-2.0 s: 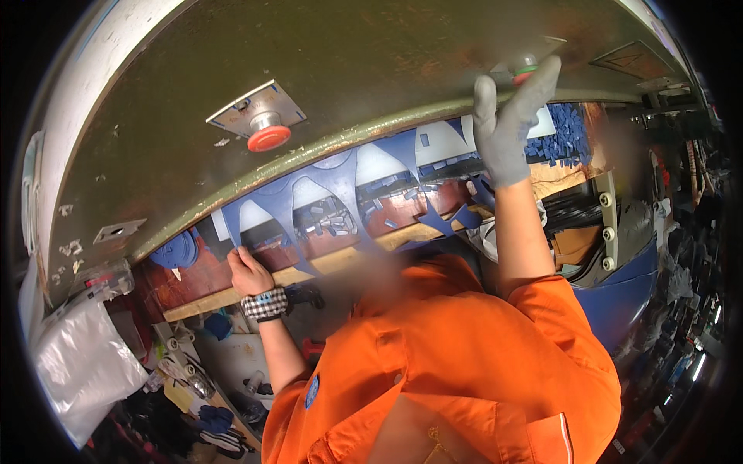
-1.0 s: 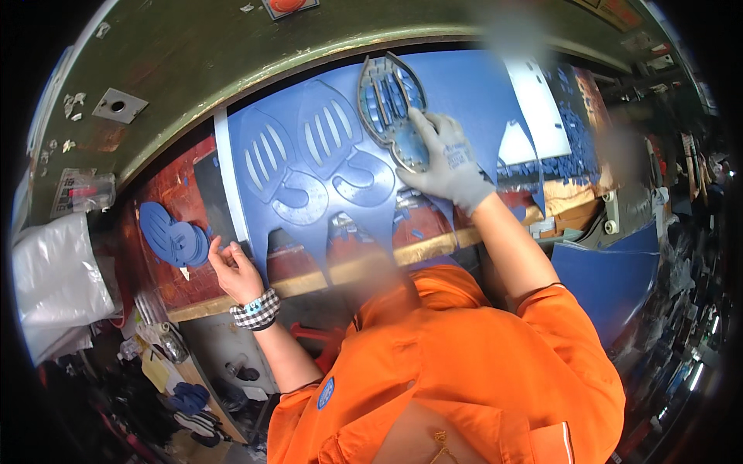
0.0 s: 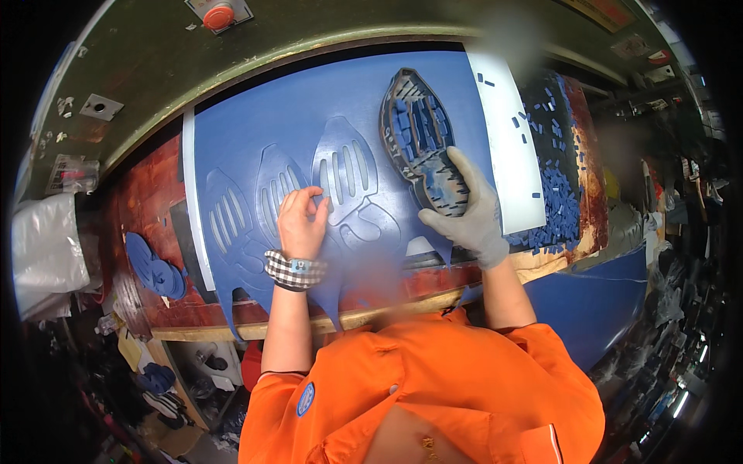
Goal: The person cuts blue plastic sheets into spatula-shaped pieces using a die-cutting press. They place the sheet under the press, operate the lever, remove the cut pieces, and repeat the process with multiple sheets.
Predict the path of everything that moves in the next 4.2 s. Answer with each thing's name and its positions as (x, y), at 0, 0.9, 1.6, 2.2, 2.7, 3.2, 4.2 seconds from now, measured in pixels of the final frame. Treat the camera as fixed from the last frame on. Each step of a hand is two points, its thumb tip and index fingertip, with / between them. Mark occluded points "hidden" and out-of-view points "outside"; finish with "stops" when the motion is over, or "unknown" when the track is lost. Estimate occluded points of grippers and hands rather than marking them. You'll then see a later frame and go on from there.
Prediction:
metal cutting die: (421, 142) (383, 50) (383, 50) (383, 50) (438, 150) (478, 166) (465, 124)
large blue plastic sheet: (342, 128) (309, 128) (302, 111) (332, 145) stops
white cutting board: (509, 145) (484, 83) (476, 67) (490, 91) (506, 137) stops
blue slotted cut piece: hidden hidden hidden hidden (411, 203) (419, 188) (419, 188)
left hand: (323, 201)/(318, 192) (208, 207)/(202, 205) (195, 167)/(195, 173) (179, 226)/(188, 230) (368, 171)/(367, 164) (378, 176)/(364, 187) (361, 210)/(362, 181)
right hand: (422, 213)/(449, 148) (439, 20)/(494, 8) (414, 81)/(413, 106) (409, 143)/(433, 105) (452, 207)/(467, 158) (485, 213)/(493, 169) (440, 175)/(491, 146)

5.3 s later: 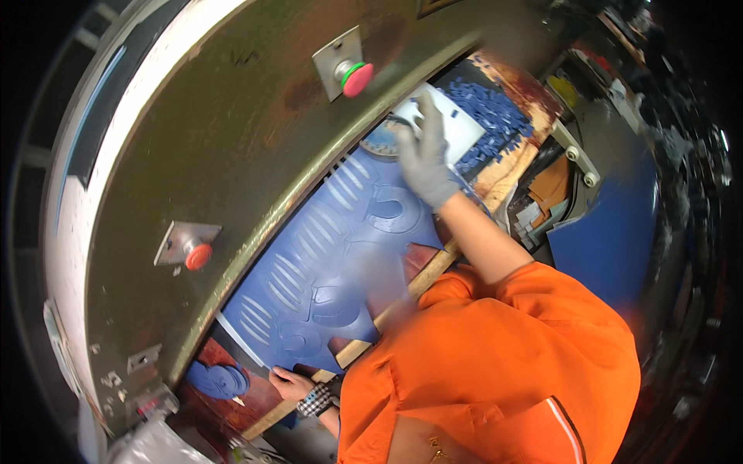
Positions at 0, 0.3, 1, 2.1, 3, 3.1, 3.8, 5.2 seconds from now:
metal cutting die: (383, 138) hidden hidden (448, 206) (502, 97) stops
large blue plastic sheet: (325, 255) (325, 277) (341, 244) (306, 161) (306, 161) (306, 161) (313, 191) (342, 234)
white cutting board: (453, 125) (446, 131) (432, 133) (420, 82) stops
blue slotted cut piece: hidden hidden hidden (438, 226) outside outside (362, 140) (186, 156)
left hand: (275, 368)/(272, 368) (255, 364)/(253, 366) (250, 356)/(253, 362) (429, 216)/(428, 222) outside unknown
right hand: (394, 127)/(423, 94) (311, 121)/(387, 62) (427, 171)/(426, 181) (489, 242)/(476, 195) (479, 119)/(485, 93) (463, 118)/(467, 93) (455, 198)/(457, 206) (468, 212)/(474, 208)

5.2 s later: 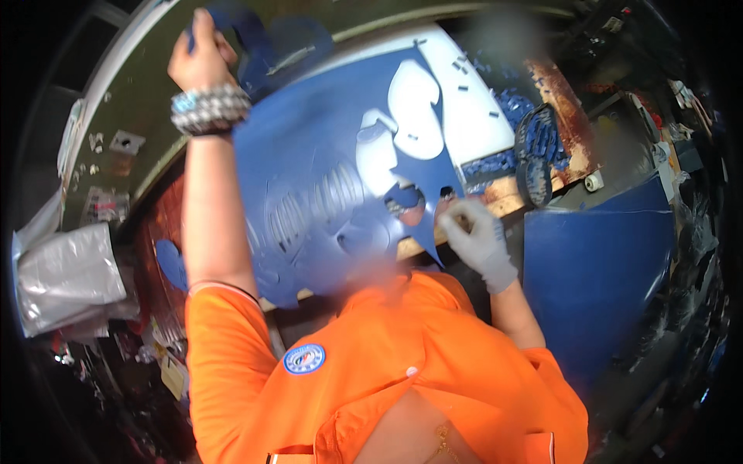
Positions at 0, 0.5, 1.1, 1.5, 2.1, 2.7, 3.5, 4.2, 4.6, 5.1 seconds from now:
large blue plastic sheet: (319, 157) (306, 153) (302, 245) (292, 193) (268, 217) (273, 207) (250, 228) (229, 240) (265, 219) (310, 198)
blue slotted cut piece: (255, 49) (341, 209) (243, 163) (159, 158) (279, 247) (221, 274) (148, 268) (169, 279) (185, 275) (185, 275)
left hand: (199, 10)/(213, 35) (366, 256)/(372, 230) (169, 155)/(180, 152) (108, 140)/(121, 139) (281, 259)/(287, 260) (250, 289)/(244, 277) (91, 285)/(104, 282) (178, 275)/(166, 267) (251, 291)/(237, 282) (236, 239)/(227, 240)
right hand: (440, 217)/(449, 219) (398, 197)/(398, 235) (380, 257)/(391, 252) (353, 263)/(358, 271) (349, 283)/(353, 291) (304, 298)/(304, 304) (323, 306)/(327, 305) (356, 255)/(358, 256) (487, 194)/(498, 182) (514, 199)/(511, 200)

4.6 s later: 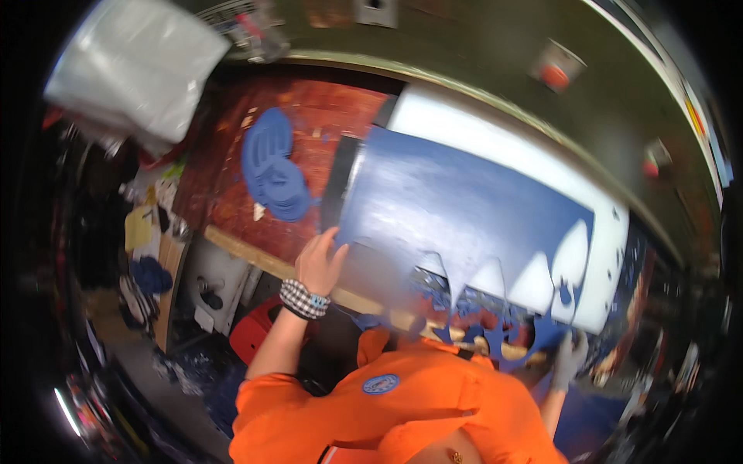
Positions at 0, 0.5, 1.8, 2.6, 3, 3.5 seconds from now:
metal cutting die: (601, 344) (601, 344) (608, 344) (441, 185) (447, 191) (454, 204)
large blue plastic sheet: (459, 220) (493, 237) (489, 228) (503, 221) (513, 230) (476, 253)
white cutting board: (606, 261) (606, 261) (606, 261) (606, 261) (607, 280) (597, 309)
left hand: (342, 247)/(335, 226) (375, 188)/(360, 177) (380, 183)/(367, 172) (390, 190)/(379, 177) (390, 181)/(380, 171) (360, 201)/(353, 196)
right hand: (570, 331)/(578, 329) (579, 347)/(574, 345) (615, 367)/(614, 346) (451, 239)/(459, 189) (472, 247)/(513, 216) (609, 236)/(644, 253)

